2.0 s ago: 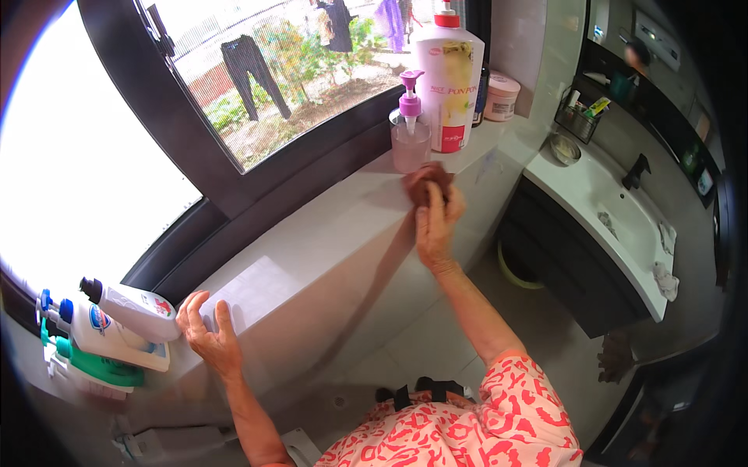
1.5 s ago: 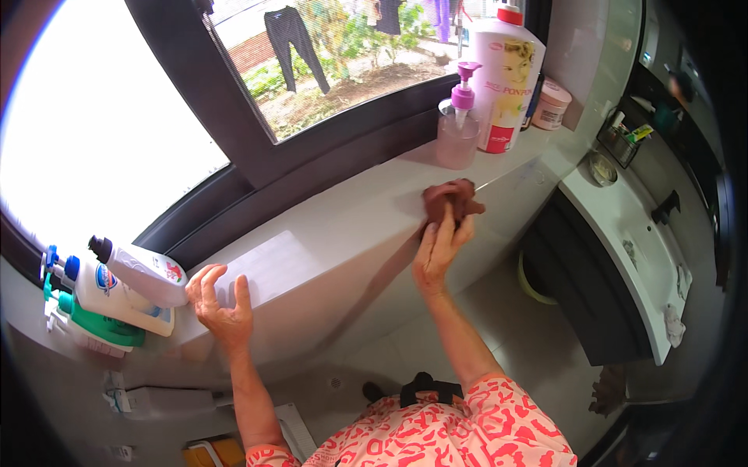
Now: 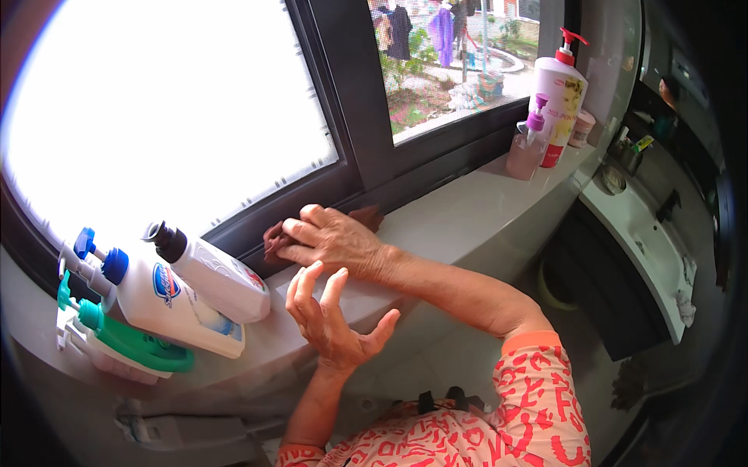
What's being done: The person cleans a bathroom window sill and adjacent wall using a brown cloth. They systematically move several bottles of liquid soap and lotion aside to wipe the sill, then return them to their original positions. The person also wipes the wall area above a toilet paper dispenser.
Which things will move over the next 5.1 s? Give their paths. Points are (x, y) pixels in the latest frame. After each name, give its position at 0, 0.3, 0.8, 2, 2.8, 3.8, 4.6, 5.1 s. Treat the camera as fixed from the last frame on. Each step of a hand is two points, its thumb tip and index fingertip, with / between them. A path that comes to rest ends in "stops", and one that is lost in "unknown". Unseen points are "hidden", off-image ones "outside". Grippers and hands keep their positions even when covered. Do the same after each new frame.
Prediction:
brown cloth: (280, 239) (345, 213) (415, 168) (273, 258) (327, 265) (305, 324) (403, 230) (451, 182)
white bottle with black pump: (217, 278) (217, 278) (217, 278) (217, 278) (217, 278) (280, 230) (518, 144) (518, 137)
left hand: (397, 306)/(340, 275) (390, 299)/(344, 274) (384, 296)/(348, 275) (398, 300)/(342, 280) (396, 280)/(340, 231) (325, 339)/(311, 320) (443, 243)/(430, 205) (492, 201)/(478, 178)
right hand: (305, 258)/(281, 245) (356, 230)/(342, 220) (423, 187)/(418, 169) (301, 276)/(287, 269) (371, 264)/(351, 238) (286, 265)/(311, 218) (510, 162)/(529, 135) (505, 161)/(540, 134)

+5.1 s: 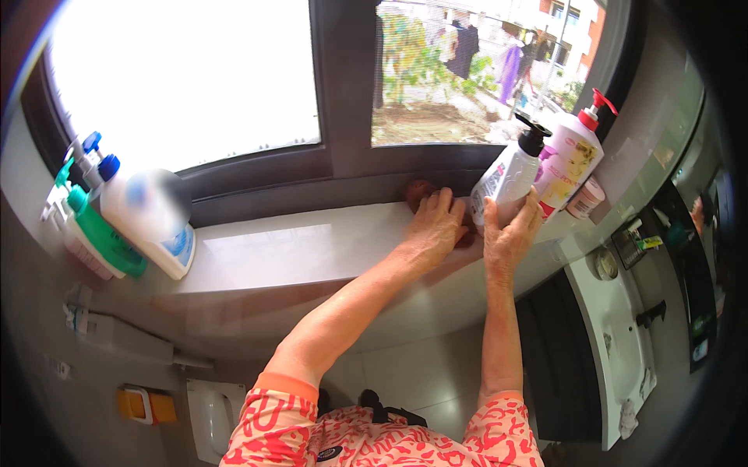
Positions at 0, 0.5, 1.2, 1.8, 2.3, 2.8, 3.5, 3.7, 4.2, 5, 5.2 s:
brown cloth: (430, 201) (390, 221) (241, 224) (241, 207) (278, 235) (280, 244) (265, 263) (216, 267) (183, 283) (337, 223) (382, 221)
large white bottle with blue pump: (147, 222) (147, 222) (147, 222) (147, 222) (147, 222) (147, 222) (147, 222) (147, 222) (171, 200) (476, 185) (484, 187)
left hand: (462, 234)/(458, 206) (403, 244)/(407, 211) (245, 229)/(228, 208) (249, 214)/(251, 196) (307, 269)/(302, 249) (298, 275)/(297, 250) (274, 301)/(285, 282) (232, 306)/(233, 290) (186, 302)/(179, 282) (334, 250)/(349, 224) (382, 240)/(395, 214)
right hand: (486, 199)/(533, 186) (444, 230)/(459, 205) (416, 230)/(422, 205) (421, 233)/(419, 221) (419, 232)/(416, 225) (416, 230)/(418, 213) (304, 263)/(307, 230) (194, 277)/(205, 222) (187, 242)/(208, 207) (451, 225)/(480, 206) (456, 225)/(498, 211)

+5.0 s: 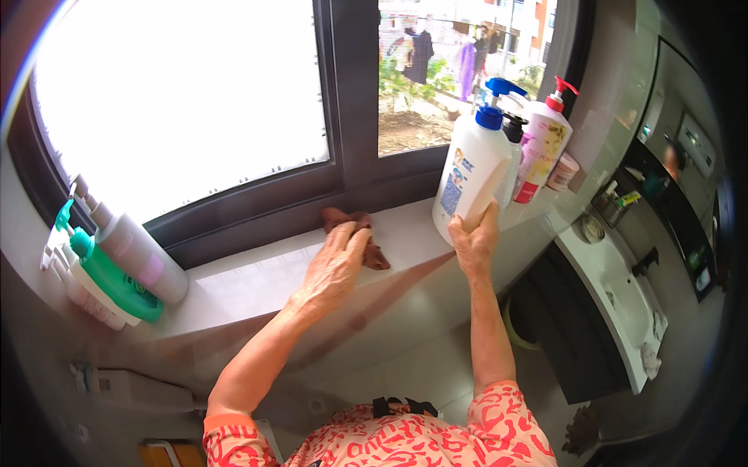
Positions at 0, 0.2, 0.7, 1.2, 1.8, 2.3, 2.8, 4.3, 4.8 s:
brown cloth: (354, 233) (395, 225) (374, 223) (225, 261) (329, 268) (203, 310) (201, 330) (388, 204) (352, 233)
grey pump bottle: (143, 257) (143, 257) (143, 257) (143, 257) (143, 257) (143, 257) (132, 247) (431, 174) (431, 174)
left hand: (355, 259)/(366, 232) (398, 242)/(406, 216) (384, 250)/(380, 220) (238, 280)/(226, 253) (343, 302)/(345, 281) (220, 336)/(207, 314) (209, 348)/(196, 324) (404, 236)/(402, 214) (357, 273)/(329, 202)
right hand: (456, 217)/(478, 196) (459, 217)/(494, 197) (452, 244)/(468, 219) (422, 262)/(422, 243) (438, 275)/(433, 261) (290, 297)/(280, 265) (153, 280)/(165, 236) (399, 224)/(405, 203) (353, 244)/(356, 213)

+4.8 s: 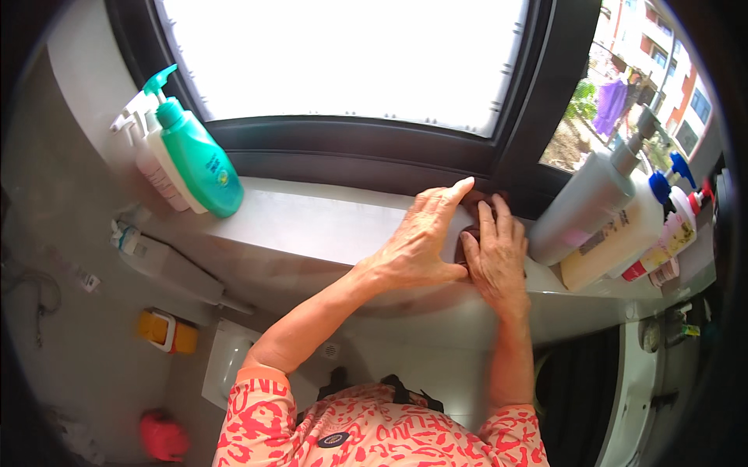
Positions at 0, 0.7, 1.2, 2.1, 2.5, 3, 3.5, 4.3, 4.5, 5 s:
brown cloth: (473, 222) (349, 210) (322, 193) (278, 186) (280, 192) (270, 210) (416, 243) (516, 291) (503, 288) (415, 259)
green pump bottle: (202, 166) (202, 166) (204, 161) (174, 190) (149, 216) (153, 209) (256, 181) (523, 186) (532, 184) (538, 192)
left hand: (461, 267)/(471, 181) (233, 212)/(189, 193) (239, 189)/(195, 175) (207, 216)/(169, 201) (179, 237)/(144, 226) (178, 233)/(155, 214) (278, 221)/(235, 183) (506, 235)/(490, 180) (515, 235)/(501, 179) (360, 211)/(346, 178)
right hand: (469, 234)/(486, 204) (311, 222)/(333, 192) (322, 215)/(322, 193) (270, 194)/(255, 178) (264, 200)/(256, 189) (262, 236)/(258, 212) (406, 260)/(420, 239) (499, 303)/(521, 291) (481, 292)/(507, 285) (409, 245)/(422, 233)

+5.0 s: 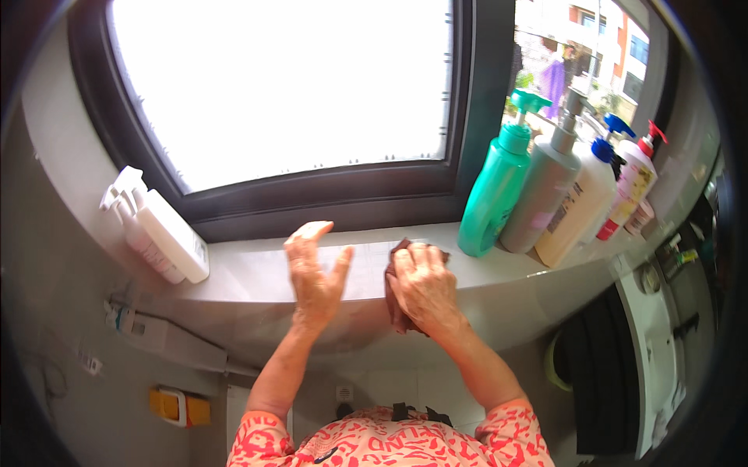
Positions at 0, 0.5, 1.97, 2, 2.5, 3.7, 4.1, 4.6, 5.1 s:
brown cloth: (407, 280) (455, 69) (454, 134) (453, 143) (335, 170) (273, 190) (368, 209) (281, 235) (363, 250)
left hand: (349, 250)/(331, 224) (307, 246)/(283, 191) (316, 263)/(297, 212) (318, 262)/(298, 210) (303, 237)/(277, 199) (268, 218)/(256, 196) (268, 243)/(245, 218) (215, 273)/(175, 257) (208, 262)/(172, 250)
right hand: (398, 269)/(407, 256) (449, 101)/(459, 74) (453, 141)/(460, 137) (450, 151)/(457, 149) (322, 190)/(328, 175) (272, 225)/(275, 211) (370, 234)/(377, 220) (285, 265)/(285, 251) (354, 273)/(359, 256)

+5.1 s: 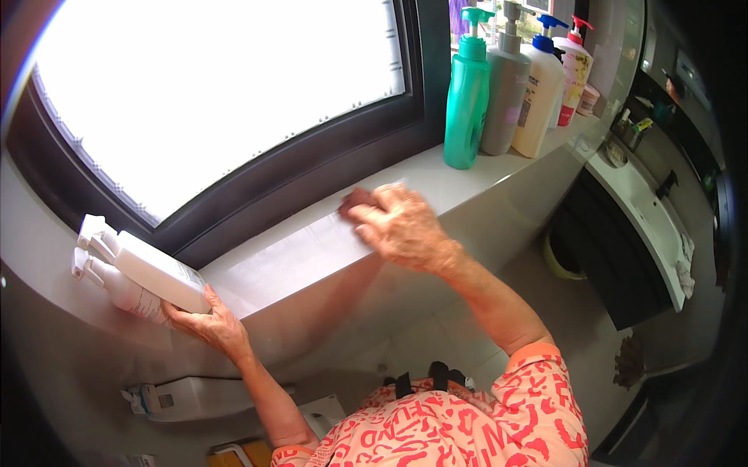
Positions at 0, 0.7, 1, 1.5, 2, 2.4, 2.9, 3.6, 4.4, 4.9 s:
brown cloth: (360, 203) (417, 189) (496, 166) (463, 194) (377, 214) (257, 251) (306, 222) (242, 257) (247, 251) (372, 222)
flat white spray bottle: (161, 272) (212, 245) (317, 187) (431, 114) (432, 122) stops
round pale pink spray bottle: (134, 297) (134, 297) (134, 297) (134, 297) (134, 297) (142, 294) (142, 293) (143, 295) (150, 303) (160, 290)
left hand: (204, 289)/(163, 294) (257, 272)/(213, 270) (356, 234)/(308, 217) (436, 173)/(410, 147) (261, 276)/(216, 280) (183, 298)/(141, 309) (183, 297)/(140, 306) (187, 297)/(143, 305) (181, 309)/(142, 314) (192, 294)/(149, 297)
right hand: (360, 229)/(358, 212) (415, 215)/(420, 198) (485, 188)/(493, 167) (456, 226)/(450, 201) (370, 246)/(360, 218) (250, 274)/(242, 257) (293, 243)/(291, 222) (247, 282)/(236, 268) (236, 280)/(235, 262) (351, 250)/(354, 224)

